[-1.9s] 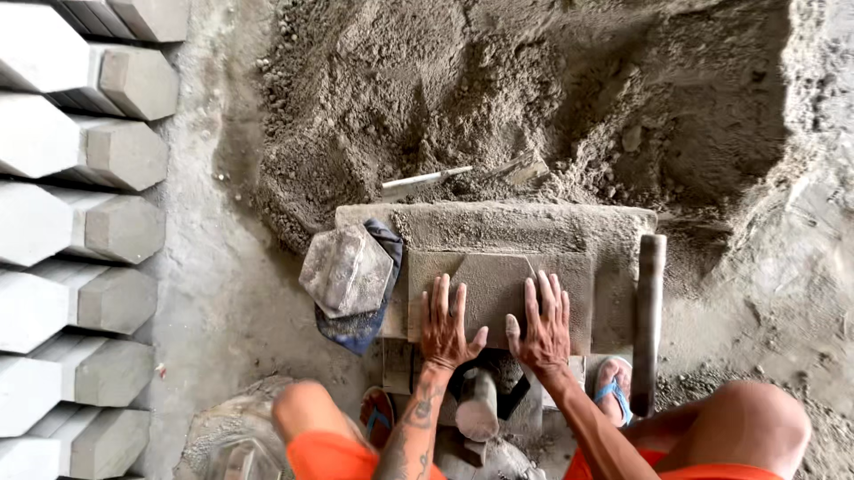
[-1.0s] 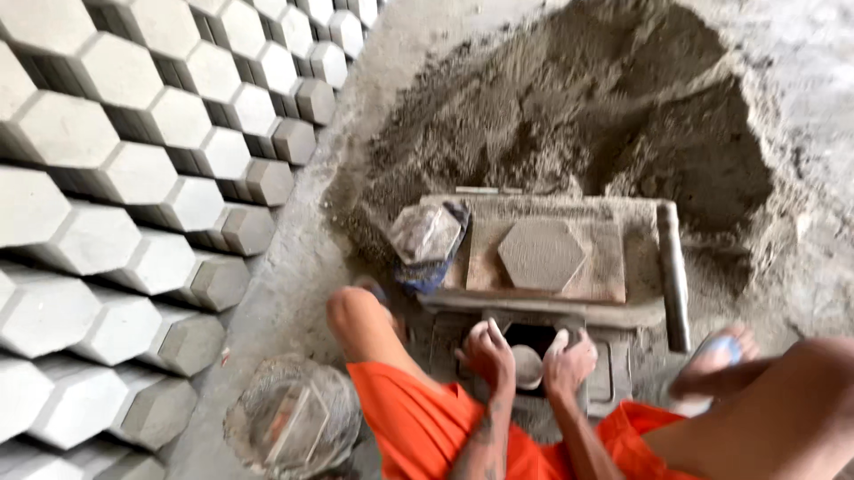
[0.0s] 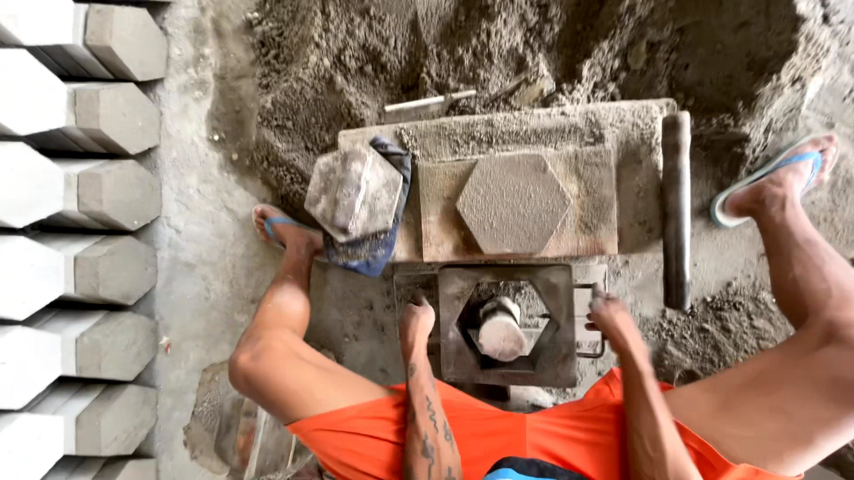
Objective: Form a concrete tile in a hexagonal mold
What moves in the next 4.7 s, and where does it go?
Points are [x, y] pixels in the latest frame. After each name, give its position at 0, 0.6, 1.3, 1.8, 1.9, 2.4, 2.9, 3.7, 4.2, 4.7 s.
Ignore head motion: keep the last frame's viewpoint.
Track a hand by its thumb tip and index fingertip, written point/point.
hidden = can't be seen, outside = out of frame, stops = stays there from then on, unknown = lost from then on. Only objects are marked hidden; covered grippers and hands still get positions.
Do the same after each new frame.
square metal mold with hexagonal cavity: [507, 324] [518, 216] stops
thin narrow scraper blade: [430, 101] [430, 101] [440, 92] [369, 94] [389, 103] [436, 94] [460, 89] [437, 43] [463, 80] [423, 187]
cement-crusted narrow scraper blade: [520, 91] [520, 91] [517, 87] [633, 89] [627, 106] [567, 116] [573, 130] [570, 105] [567, 71] [490, 156]
left hand: [416, 295]/[423, 315] [392, 181]/[405, 215] [432, 104]/[422, 94] [369, 91]/[356, 103] [382, 102]/[374, 117] [429, 108]/[427, 119] [459, 106]/[461, 123] [456, 86]/[454, 84] [461, 128]/[447, 122] [435, 218]/[423, 208]
right hand: [597, 300]/[590, 314] [641, 169]/[626, 195] [533, 77]/[530, 71] [640, 78]/[645, 89] [638, 107]/[636, 109] [584, 145]/[573, 137] [567, 151]/[573, 143] [570, 127]/[616, 91] [593, 117]/[587, 111] [530, 162]/[515, 152]

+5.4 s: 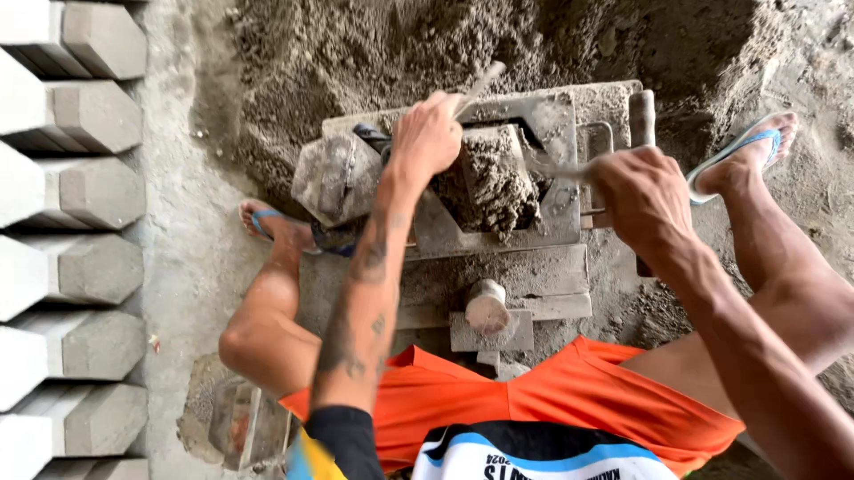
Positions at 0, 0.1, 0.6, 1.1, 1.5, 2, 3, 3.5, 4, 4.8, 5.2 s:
thin narrow scraper blade: [470, 96] [504, 127] [424, 152] [423, 178] [455, 125] [462, 94] [453, 95] [424, 92] stops
cement-crusted narrow scraper blade: [567, 171] [525, 237] [562, 102] [523, 122] [572, 139] [515, 166] [491, 91] [507, 64] stops
hexagonal press plate with handle: [248, 423] [248, 423] [248, 423] [248, 423] [248, 423] [248, 423] [248, 423] [248, 423] [248, 423] [254, 415] [209, 385]
left hand: [457, 128]/[466, 110] [478, 135]/[500, 125] [443, 169]/[429, 163] [437, 185]/[419, 180] [455, 151]/[449, 136] [445, 121]/[455, 111] [438, 111]/[443, 99] outside [394, 126]/[397, 131] [277, 419]/[252, 421] [246, 386]/[216, 382]
right hand: [585, 174]/[592, 185] [554, 187]/[560, 209] [594, 132]/[589, 140] [557, 162]/[545, 148] [598, 182]/[590, 178] [571, 168]/[555, 168] [520, 80]/[510, 87] outside/[537, 19] [545, 33]/[531, 28] [275, 405]/[257, 404] [217, 394]/[210, 369]

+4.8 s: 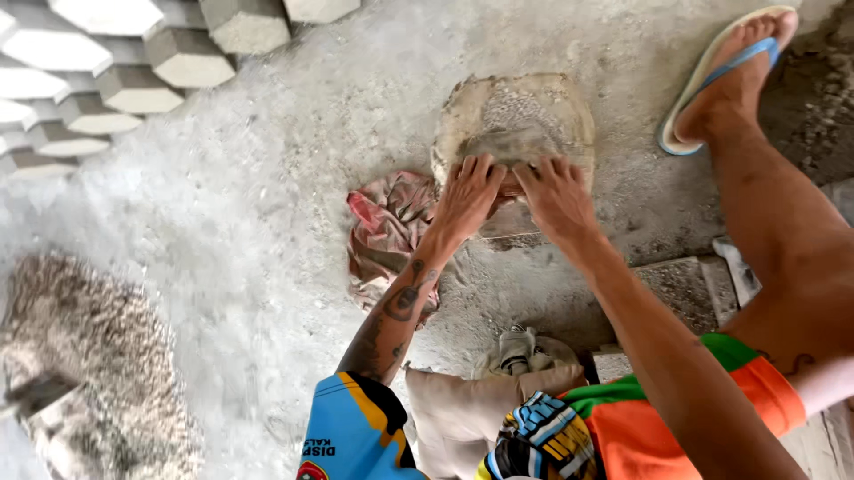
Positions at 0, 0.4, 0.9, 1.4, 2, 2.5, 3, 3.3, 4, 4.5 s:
hexagonal press plate with handle: [512, 184] [668, 222] outside outside outside outside outside outside outside outside
left hand: [502, 202]/[496, 176] [624, 230]/[641, 199] outside outside outside outside outside outside outside outside
right hand: [519, 197]/[518, 176] [662, 241]/[697, 214] outside outside outside outside outside outside outside outside

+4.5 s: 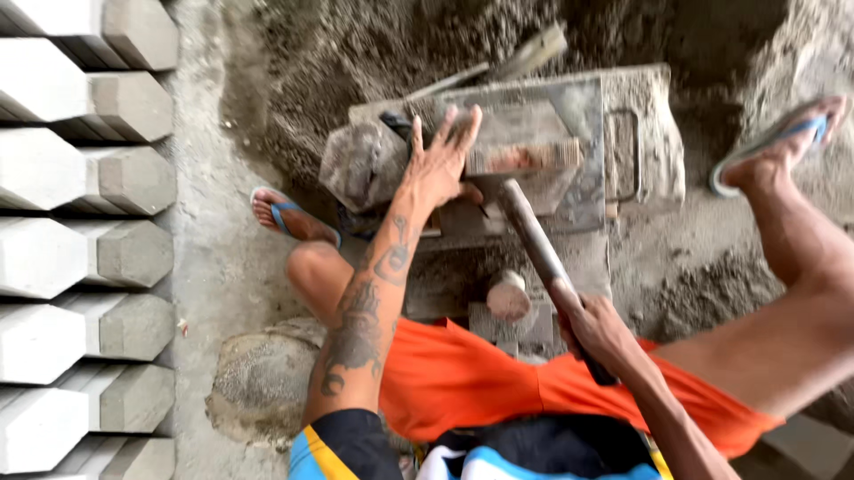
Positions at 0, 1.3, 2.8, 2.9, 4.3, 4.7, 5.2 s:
hexagonal press plate with handle: [520, 157] [527, 149] [273, 399] [279, 399] hidden hidden [270, 393]
metal pipe: [555, 280] [609, 174] hidden hidden [594, 166] stops
wide rectangular metal sheet: hidden hidden hidden hidden [806, 432] outside outside
left hand: [490, 203]/[480, 110] [532, 175]/[499, 106] [294, 396]/[269, 401] [302, 396]/[276, 401] [764, 376]/[739, 366] [774, 365]/[749, 355] [606, 128]/[612, 129]
right hand: [557, 287]/[567, 332] [621, 183]/[601, 220] [293, 374]/[269, 373] [299, 378]/[276, 375] [825, 440]/[821, 447] outside [842, 224]/[837, 224]

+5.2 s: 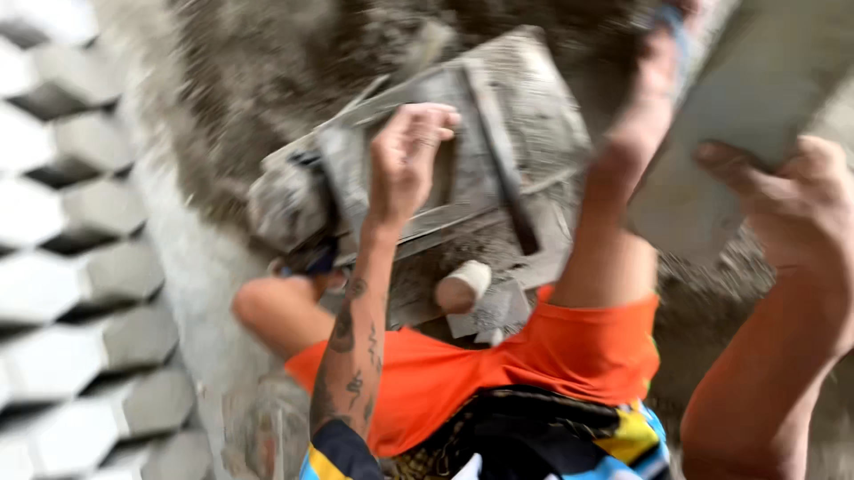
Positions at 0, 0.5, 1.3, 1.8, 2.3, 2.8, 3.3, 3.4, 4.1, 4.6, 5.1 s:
wide rectangular metal sheet: [741, 120] [374, 160] [509, 168] [374, 148] [475, 164] [580, 140] [736, 363] [710, 371] [633, 361] [793, 324] [742, 125]
left hand: [433, 123]/[448, 120] [241, 181]/[256, 177] [294, 172]/[303, 170] [261, 174]/[276, 166] [296, 163]/[307, 156] [427, 151]/[437, 134] outside/[851, 265] [848, 302]/[841, 283] [700, 309]/[686, 293] [806, 243]/[791, 229] [414, 117]/[409, 82]
right hand: [703, 146]/[709, 145] [387, 179]/[401, 181] [499, 172]/[506, 171] [408, 173]/[419, 184] [472, 173]/[488, 174] [601, 119]/[597, 128] [732, 355]/[724, 354] [701, 363]/[691, 362] [620, 363]/[617, 360] [767, 326]/[773, 327] [715, 158]/[728, 151]

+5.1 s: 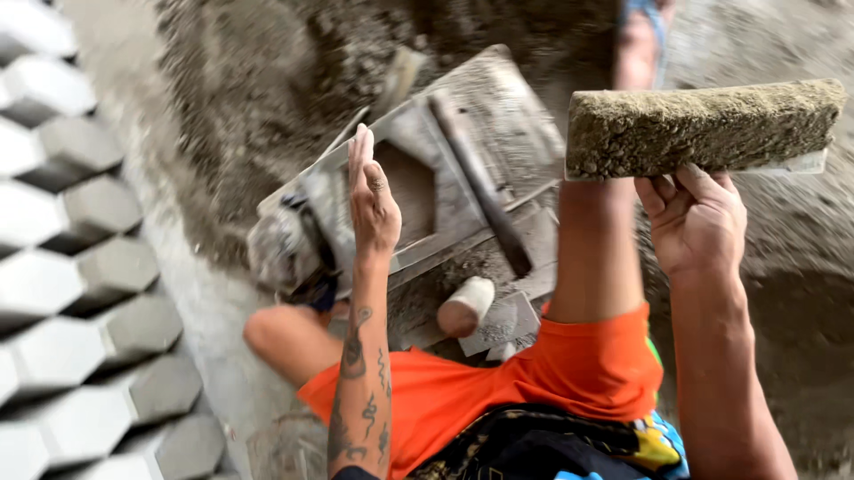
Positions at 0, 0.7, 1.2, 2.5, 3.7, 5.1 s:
wide rectangular metal sheet: [701, 133] [446, 137] [386, 127] [392, 125] [395, 132] [377, 201]
left hand: [373, 170]/[369, 133] [346, 207]/[334, 174] [399, 188]/[394, 188] [374, 230]/[369, 237] [394, 246]/[387, 228] [413, 237]/[345, 179]
right hand: [680, 167]/[692, 160] [449, 167]/[445, 175] [418, 152]/[427, 158] [418, 152]/[430, 153] [416, 152]/[427, 156] [394, 216]/[428, 209]

